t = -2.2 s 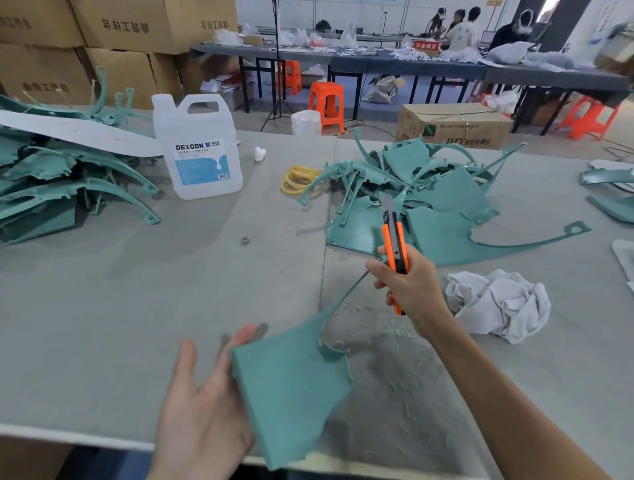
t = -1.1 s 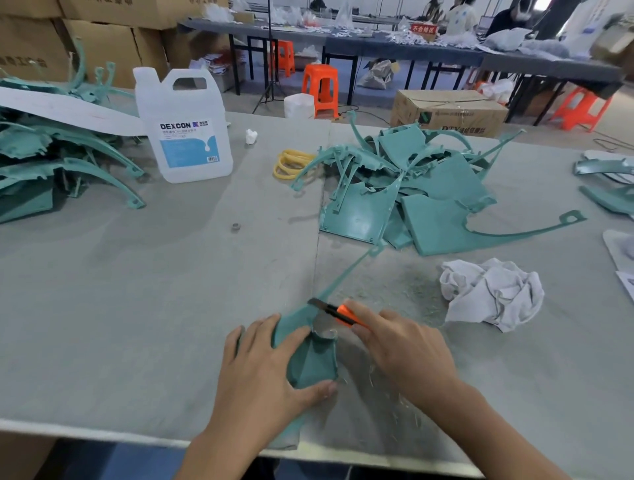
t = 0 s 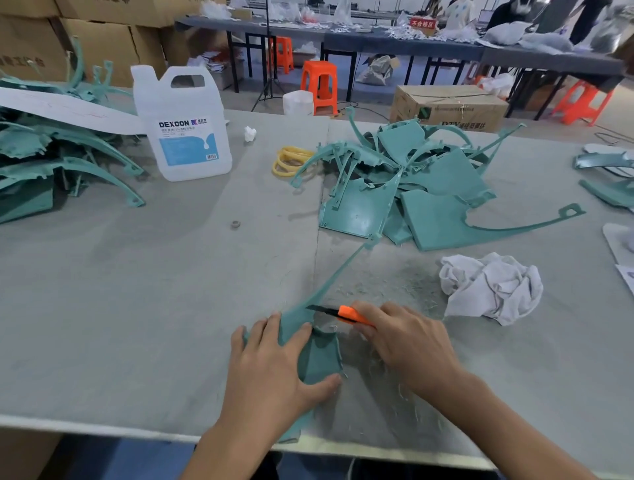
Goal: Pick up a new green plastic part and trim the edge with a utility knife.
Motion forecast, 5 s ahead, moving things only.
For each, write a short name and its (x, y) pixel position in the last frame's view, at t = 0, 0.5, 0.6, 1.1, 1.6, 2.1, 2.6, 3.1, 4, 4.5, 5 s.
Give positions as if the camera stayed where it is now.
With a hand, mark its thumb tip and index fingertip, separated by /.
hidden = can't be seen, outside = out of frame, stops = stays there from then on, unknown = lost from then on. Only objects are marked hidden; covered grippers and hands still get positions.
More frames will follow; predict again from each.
green plastic part with a long thin arm: (305, 358) (307, 356) (307, 357) (308, 356) (308, 357) (307, 358) (302, 347) (301, 344) (288, 354) (269, 377) (269, 365)
orange and black utility knife: (359, 317) (365, 303) (360, 312) (393, 264) (388, 272) (386, 285) (343, 302) (348, 292) (369, 266) (385, 264) (360, 265)
left hand: (342, 377)/(309, 317) (342, 377)/(311, 315) (340, 376)/(309, 318) (341, 377)/(310, 315) (342, 375)/(310, 312) (343, 378)/(313, 313) (339, 358)/(321, 305) (336, 351)/(318, 304) (320, 365)/(292, 307) (307, 262)/(299, 246) (313, 259)/(310, 266)
right hand: (353, 327)/(350, 308) (359, 311)/(359, 295) (355, 319)/(351, 300) (386, 271)/(387, 253) (383, 278)/(383, 260) (385, 290)/(385, 283) (339, 305)/(333, 288) (345, 296)/(338, 287) (366, 273)/(364, 263) (384, 269)/(373, 280) (361, 269)/(350, 260)

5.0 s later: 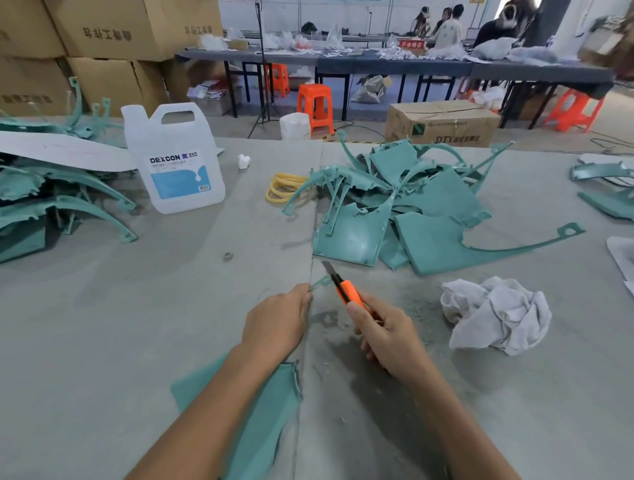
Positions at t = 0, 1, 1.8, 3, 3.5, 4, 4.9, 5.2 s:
green plastic part with a long thin arm: (263, 408) (245, 398) (250, 398) (251, 398) (251, 399) (246, 413) (252, 411) (254, 409)
orange and black utility knife: (354, 298) (349, 302) (334, 310) (334, 306) (332, 305) (355, 308) (333, 309) (336, 304)
left hand: (307, 291)/(304, 298) (298, 281)/(307, 286) (297, 280)/(305, 299) (296, 278)/(304, 290) (297, 278)/(306, 291) (298, 286)/(307, 290) (289, 282)/(300, 283) (286, 283)/(297, 285)
right hand: (354, 303)/(342, 293) (348, 301)/(339, 291) (332, 314)/(331, 287) (331, 315)/(337, 280) (329, 313)/(334, 279) (352, 297)/(348, 296) (330, 297)/(326, 295) (334, 294)/(330, 294)

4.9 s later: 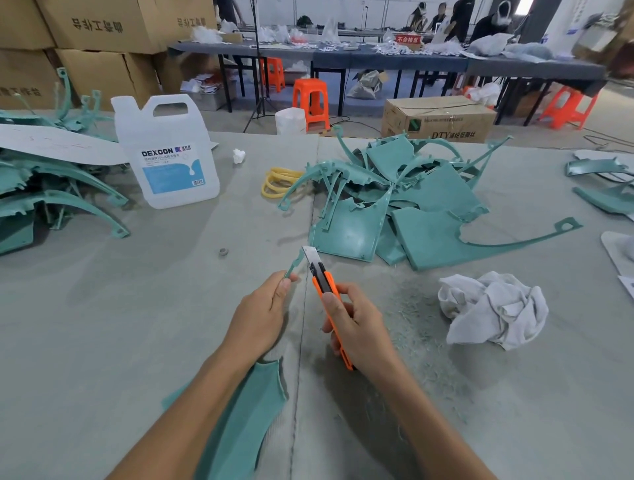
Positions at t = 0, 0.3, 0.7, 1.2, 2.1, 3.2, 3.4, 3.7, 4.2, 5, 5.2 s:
green plastic part with a long thin arm: (248, 408) (250, 406) (251, 408) (248, 417) (269, 354) (269, 362) (269, 361) (267, 353) (249, 327) stops
orange and black utility knife: (330, 305) (333, 299) (334, 302) (350, 286) (392, 276) (333, 343) (337, 334) (339, 333) (326, 347) (318, 345) (318, 341)
left hand: (285, 278)/(296, 279) (282, 278)/(294, 280) (283, 278)/(294, 280) (310, 288)/(323, 275) (302, 376)/(266, 303) (307, 402)/(261, 329) (305, 402)/(260, 330) (297, 390)/(268, 322) (258, 357)/(249, 317) (258, 364)/(240, 322) (257, 364)/(239, 322)
right hand: (328, 292)/(323, 290) (331, 289)/(327, 289) (330, 288)/(326, 288) (318, 277)/(336, 279) (361, 273)/(373, 260) (324, 352)/(343, 352) (326, 341)/(345, 341) (330, 338)/(346, 338) (320, 353)/(336, 351) (309, 352)/(324, 349) (312, 348)/(326, 349)

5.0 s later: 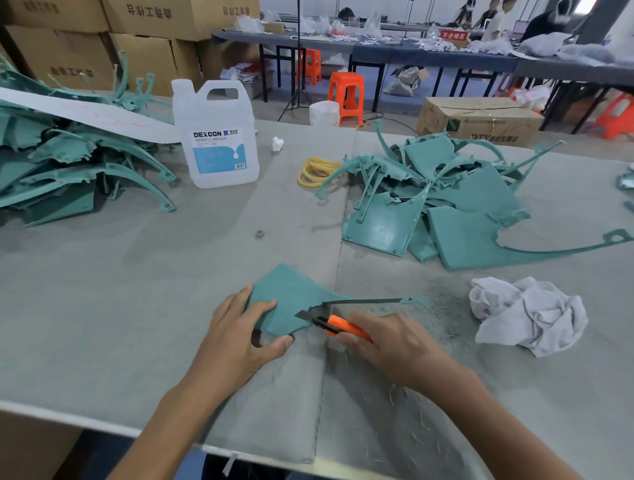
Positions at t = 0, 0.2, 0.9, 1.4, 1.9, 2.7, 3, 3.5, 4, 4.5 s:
green plastic part with a long thin arm: (284, 303) (283, 302) (300, 306) stops
orange and black utility knife: (347, 328) (348, 324) (371, 324) (376, 324) (377, 325) (375, 327) (377, 320) (372, 328) (372, 337) (373, 331)
left hand: (289, 338)/(274, 299) (288, 338)/(273, 299) (315, 338)/(289, 315) (313, 331)/(294, 283) (315, 329)/(294, 283) (318, 324)/(293, 282) (318, 325)/(293, 282) (319, 325)/(292, 282) (311, 330)/(293, 282) (310, 328)/(292, 280)
right hand: (338, 332)/(352, 332) (342, 329)/(354, 332) (365, 329)/(378, 334) (368, 329)/(381, 331) (368, 331)/(380, 333) (367, 333)/(382, 338) (369, 324)/(382, 332) (366, 334)/(383, 336) (365, 345)/(377, 341) (366, 336)/(383, 339)

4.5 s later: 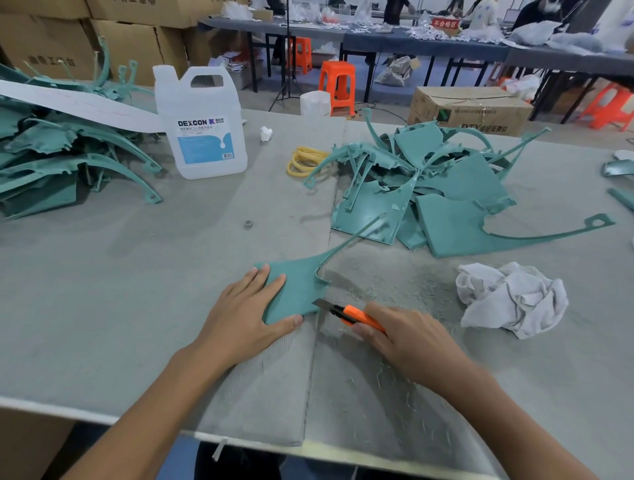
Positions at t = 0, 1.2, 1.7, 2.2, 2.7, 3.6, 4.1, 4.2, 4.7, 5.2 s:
green plastic part with a long thin arm: (289, 292) (293, 281) (295, 274) (284, 266) (286, 267) (290, 267) (317, 293) (320, 288) (318, 306) (334, 308)
orange and black utility knife: (362, 318) (338, 311) (350, 282) (320, 290) (333, 276) (351, 268) (337, 225) (339, 218) (317, 272) (373, 241)
left hand: (299, 316)/(281, 270) (287, 289)/(284, 286) (290, 284)/(290, 281) (282, 267)/(267, 288) (280, 268)/(269, 288) (285, 269)/(276, 284) (306, 265)/(304, 268) (310, 282)/(320, 274) (322, 315)/(331, 294) (320, 326)/(331, 298)
right hand: (354, 323)/(372, 326) (334, 319)/(342, 338) (344, 288)/(356, 309) (311, 296)/(320, 313) (327, 280)/(337, 301) (342, 268)/(357, 291) (318, 255)/(345, 243) (321, 248)/(349, 239) (313, 281)/(317, 269) (366, 240)/(382, 250)

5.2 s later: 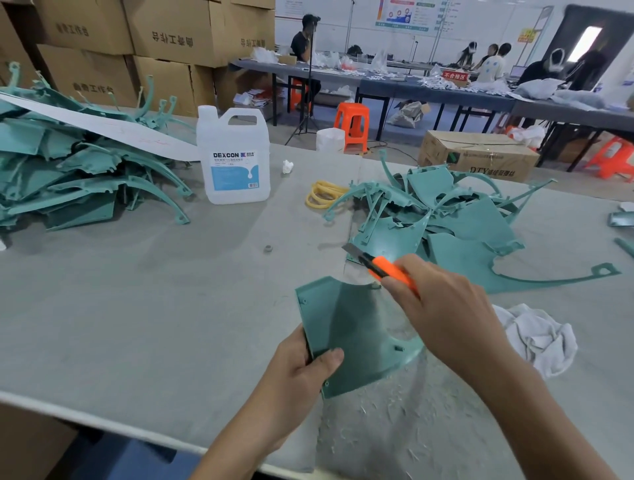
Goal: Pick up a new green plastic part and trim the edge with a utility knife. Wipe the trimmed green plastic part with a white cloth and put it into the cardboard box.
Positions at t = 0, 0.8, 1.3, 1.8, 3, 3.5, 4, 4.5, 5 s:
green plastic part with a long thin arm: (352, 335) (357, 277) (379, 321) (384, 332) (388, 314) (367, 313) (311, 308) (323, 309) (334, 309)
orange and black utility knife: (391, 273) (431, 257) (375, 283) (371, 304) (414, 241) (432, 262) (431, 360) stops
crumpled white cloth: (538, 338) (538, 338) (538, 338) (538, 338) (538, 338) (538, 338) (549, 336) (492, 292) (394, 287)
left hand: (338, 351)/(349, 324) (331, 294)/(335, 280) (364, 315)/(389, 314) (368, 313)/(386, 314) (372, 332)/(395, 325) (363, 338)/(373, 325) (308, 333)/(320, 313) (323, 337)/(327, 310) (317, 328)/(329, 304)
right hand: (386, 272)/(399, 283) (391, 258)/(423, 277) (373, 287)/(370, 280) (372, 310)/(360, 297) (412, 246)/(404, 247) (426, 266)/(428, 269) (465, 311)/(462, 308) (498, 277)/(481, 255) (405, 254)/(398, 243)

